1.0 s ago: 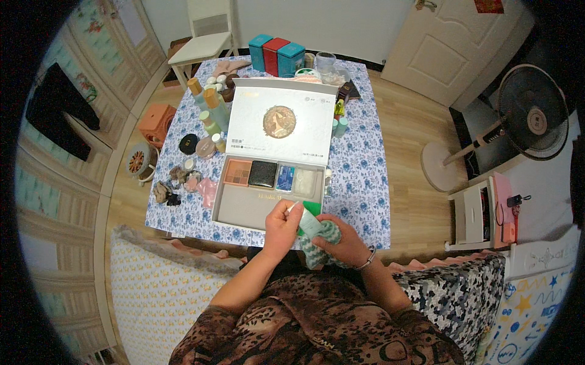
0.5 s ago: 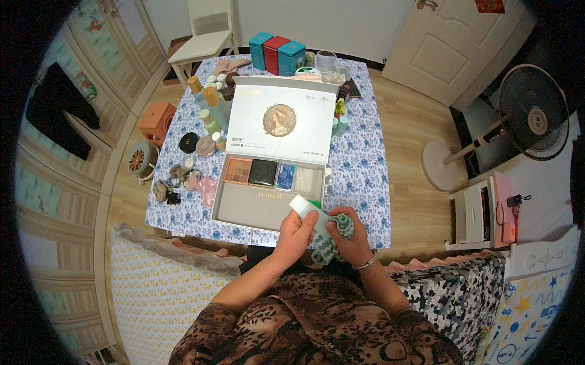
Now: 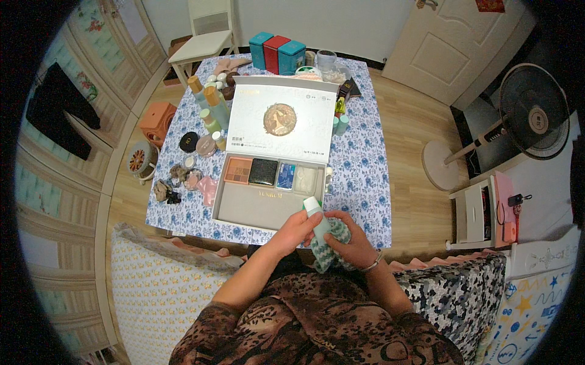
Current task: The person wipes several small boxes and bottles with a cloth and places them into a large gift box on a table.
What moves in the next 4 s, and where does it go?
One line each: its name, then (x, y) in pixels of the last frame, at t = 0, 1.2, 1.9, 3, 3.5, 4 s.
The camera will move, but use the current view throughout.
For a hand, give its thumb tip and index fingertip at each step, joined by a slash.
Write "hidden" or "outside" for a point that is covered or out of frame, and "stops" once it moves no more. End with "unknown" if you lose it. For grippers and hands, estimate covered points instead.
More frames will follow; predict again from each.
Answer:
pale green bottle with white cap: (317, 217) (329, 235) (316, 203) (319, 181) stops
green and white patterned cloth: (330, 244) (345, 219) (330, 235) (316, 196) (330, 198) (312, 225)
left hand: (319, 214)/(322, 223) (327, 222)/(327, 230) (315, 208)/(320, 214) (315, 208)/(316, 204) (315, 208)/(316, 206) (295, 211)/(296, 210)
right hand: (326, 238)/(328, 216) (334, 206)/(335, 202) (320, 225)/(326, 214) (316, 198)/(322, 187) (319, 204)/(332, 189) (300, 212)/(302, 207)

